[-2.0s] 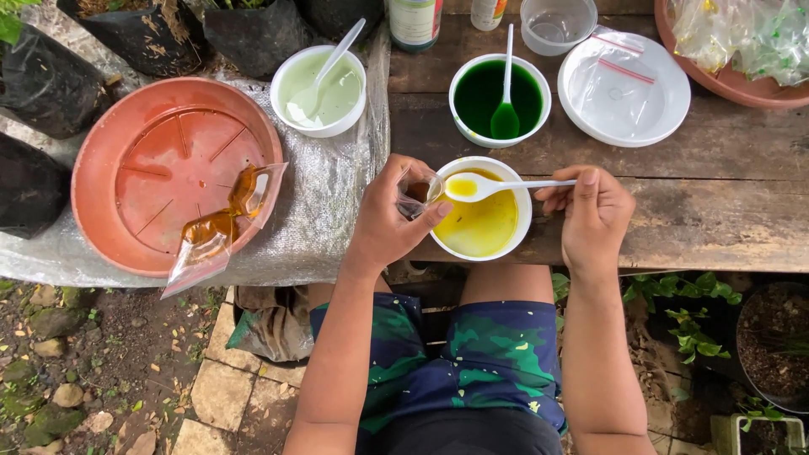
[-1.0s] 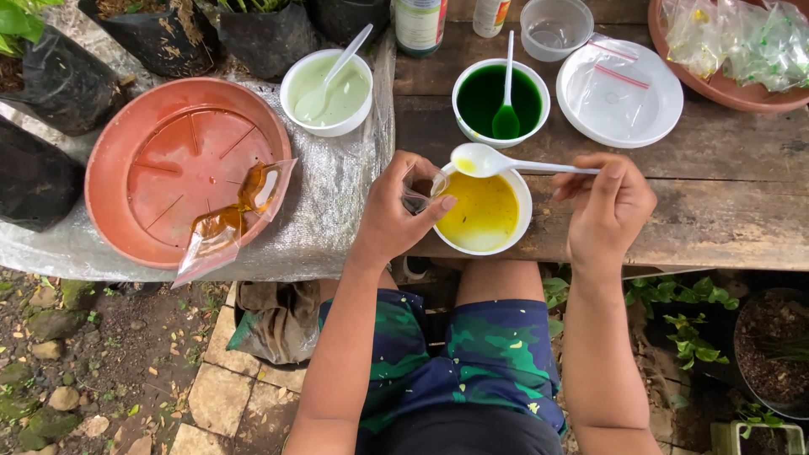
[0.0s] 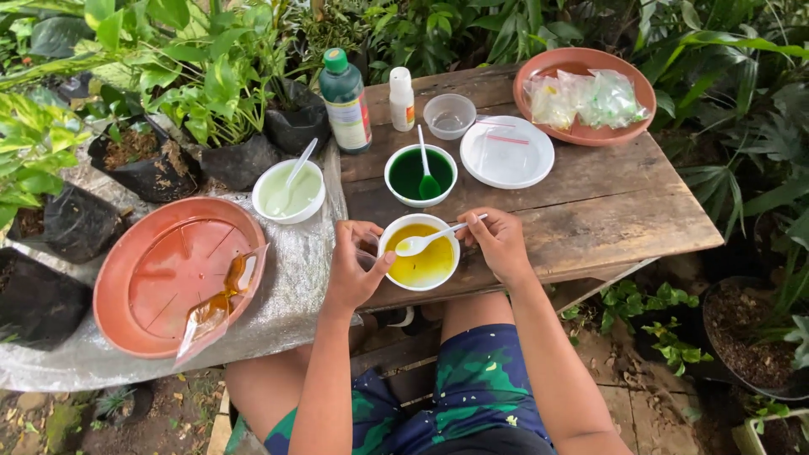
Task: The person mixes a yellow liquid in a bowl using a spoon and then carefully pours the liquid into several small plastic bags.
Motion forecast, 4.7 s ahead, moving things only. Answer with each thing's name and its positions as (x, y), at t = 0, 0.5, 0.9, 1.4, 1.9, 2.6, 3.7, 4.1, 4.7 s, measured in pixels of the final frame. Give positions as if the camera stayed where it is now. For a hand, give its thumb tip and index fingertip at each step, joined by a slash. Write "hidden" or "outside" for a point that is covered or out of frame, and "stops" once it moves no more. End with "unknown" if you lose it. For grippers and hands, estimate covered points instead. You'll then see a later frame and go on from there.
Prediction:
white plastic spoon: (436, 236) (436, 233) (436, 235) (436, 234) (437, 233) (439, 233) (413, 226) (449, 209) (442, 233)
small zip bag of amber liquid: (367, 250) (366, 246) (367, 249) (368, 249) (370, 252) (369, 249) (364, 250) (362, 248) (315, 256)
left hand: (395, 251)/(367, 236) (393, 249)/(367, 235) (395, 247)/(368, 236) (395, 248)/(368, 236) (395, 251)/(367, 237) (395, 256)/(367, 239) (393, 252)/(372, 230) (384, 250)/(357, 237) (294, 253)/(314, 222)
right hand: (469, 211)/(460, 217) (467, 209)/(458, 216) (466, 212)/(456, 220) (466, 211)/(455, 220) (469, 214)/(457, 219) (476, 211)/(465, 220) (453, 218)/(448, 220) (499, 196)/(490, 202) (483, 207)/(470, 215)

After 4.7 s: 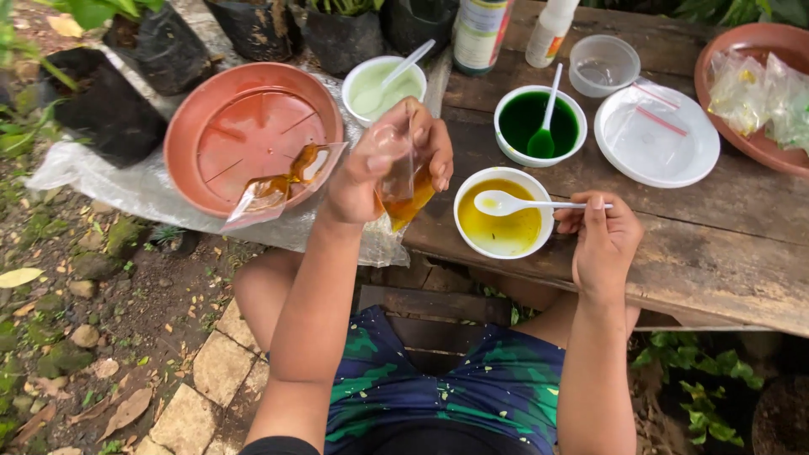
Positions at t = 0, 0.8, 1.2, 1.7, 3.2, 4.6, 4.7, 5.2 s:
small zip bag of amber liquid: (404, 177) (371, 198) (379, 185) (298, 152) (202, 166) (206, 194) stops
clear zip bag with red seal: (650, 139) (650, 139) (650, 139) (650, 139) (650, 139) (650, 139) (647, 139) (633, 140)
left hand: (386, 164)/(417, 136) (384, 189)/(373, 153) (326, 163)/(364, 151) (264, 111)/(270, 121) (188, 149)/(181, 142) (167, 169)/(120, 142) (161, 144)/(118, 113) (427, 179)/(420, 184)
right hand: (599, 194)/(578, 197) (580, 193)/(609, 188) (438, 243)/(486, 171) (297, 123)/(319, 140) (189, 145)/(196, 153) (456, 195)/(468, 183) (631, 121)/(620, 136) (655, 128)/(663, 118)

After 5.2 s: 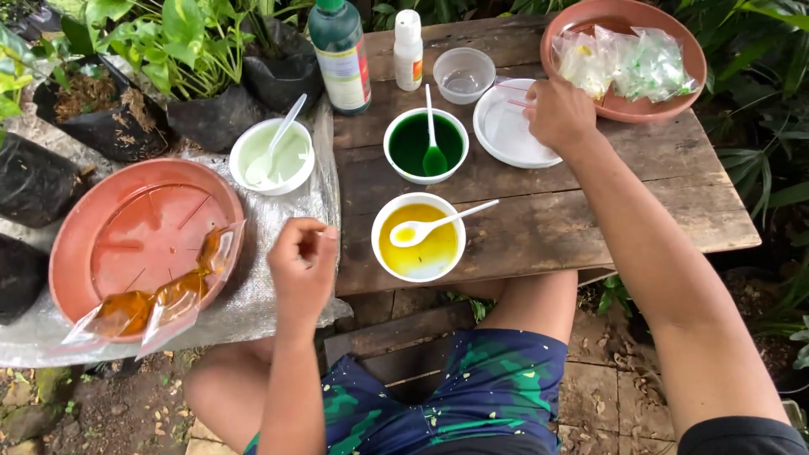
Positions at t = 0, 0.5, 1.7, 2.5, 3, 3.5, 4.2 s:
clear zip bag with red seal: (516, 125) (524, 120) (421, 53) outside (375, 1) (382, 19) (378, 19)
left hand: (335, 229)/(331, 234) (340, 226)/(337, 238) (422, 31)/(418, 54) outside/(415, 38) (412, 10)/(406, 57) (415, 38)/(424, 66) (420, 43)/(419, 67)
right hand: (528, 111)/(532, 101) (543, 104)/(541, 97) (464, 50)/(443, 66) (414, 24)/(430, 39) (411, 47)/(423, 42) (412, 54)/(415, 49) (438, 57)/(423, 64)

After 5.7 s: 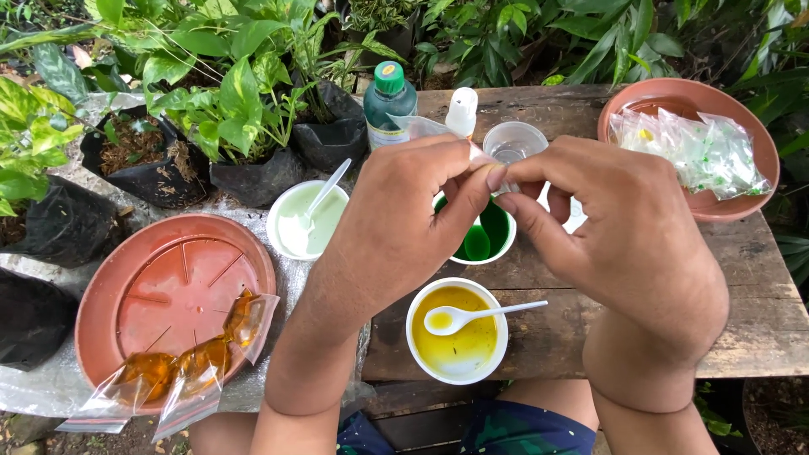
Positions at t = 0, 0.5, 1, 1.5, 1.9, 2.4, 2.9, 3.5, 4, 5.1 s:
clear zip bag with red seal: (449, 143) (432, 125) (475, 135) (521, 130) (566, 146) (579, 155) (628, 128) (499, 177) (502, 182) (507, 207)
left hand: (499, 168)/(461, 207) (490, 181)/(461, 206) (448, 173)/(426, 205) (460, 153)/(406, 143) (420, 150)/(427, 176) (467, 183)/(435, 214) (389, 138)/(344, 206) (545, 240)/(487, 57) (558, 217)/(501, 141) (532, 200)/(524, 132)
right hand: (509, 197)/(507, 182) (503, 184)/(498, 193) (535, 149)/(538, 192) (553, 119)/(551, 121) (597, 135)/(593, 135) (613, 131)/(604, 126) (674, 116)/(663, 120) (516, 153)/(519, 167) (535, 171)/(534, 98) (452, 289)/(463, 97)

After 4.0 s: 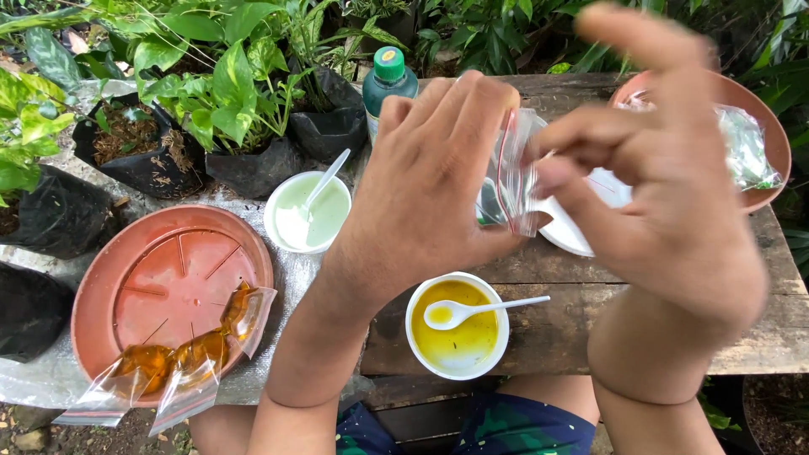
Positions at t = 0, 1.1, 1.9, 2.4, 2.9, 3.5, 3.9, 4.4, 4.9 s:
clear zip bag with red seal: (506, 174) (510, 200) (456, 143) (359, 288) (345, 325) (349, 316) (391, 329) (394, 321) (397, 320)
left hand: (564, 212)/(505, 131) (537, 193)/(529, 121) (527, 206)/(462, 125) (385, 304)/(371, 273) (337, 312)/(350, 285) (384, 314)/(344, 299) (433, 350)/(389, 316) (433, 356)/(396, 302) (432, 349)/(400, 298)
right hand: (541, 163)/(541, 84) (451, 287)/(465, 83) outside/(655, 144) (552, 254)/(562, 222) (371, 363)/(391, 345) (374, 357)/(383, 362) (547, 296)/(562, 279) (516, 297)/(520, 284) (541, 295)/(530, 292)

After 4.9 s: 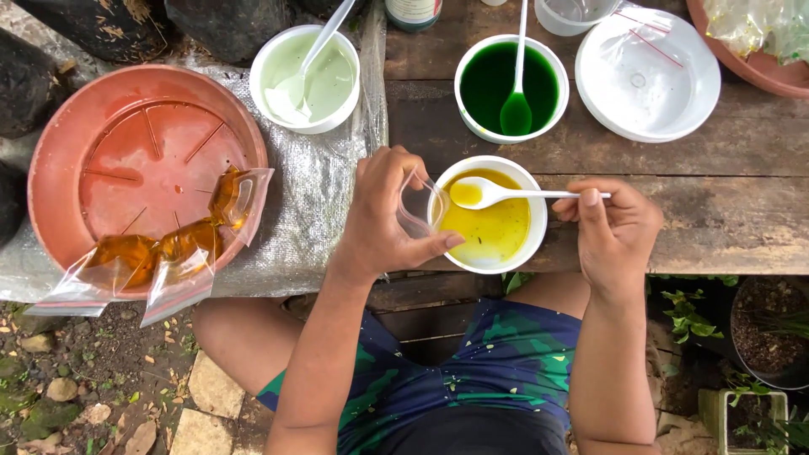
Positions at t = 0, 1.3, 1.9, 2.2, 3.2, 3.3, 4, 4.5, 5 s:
white plastic spoon: (522, 193) (520, 223) (528, 197) (481, 209) (528, 220) (525, 222) (521, 196) (521, 190) (531, 189)
left hand: (463, 239)/(424, 180) (465, 239)/(423, 189) (474, 248)/(427, 191) (474, 242)/(429, 193) (466, 234)/(435, 193) (466, 235)/(435, 193) (463, 232)/(435, 191) (467, 233)/(428, 192) (468, 233)/(426, 194)
right hand: (587, 184)/(571, 183) (591, 193)/(569, 202) (635, 176)/(608, 182) (553, 203)/(530, 194) (600, 189)/(571, 198) (593, 189)/(565, 200) (586, 178)/(561, 184) (588, 181)/(565, 185) (621, 185)/(594, 183)

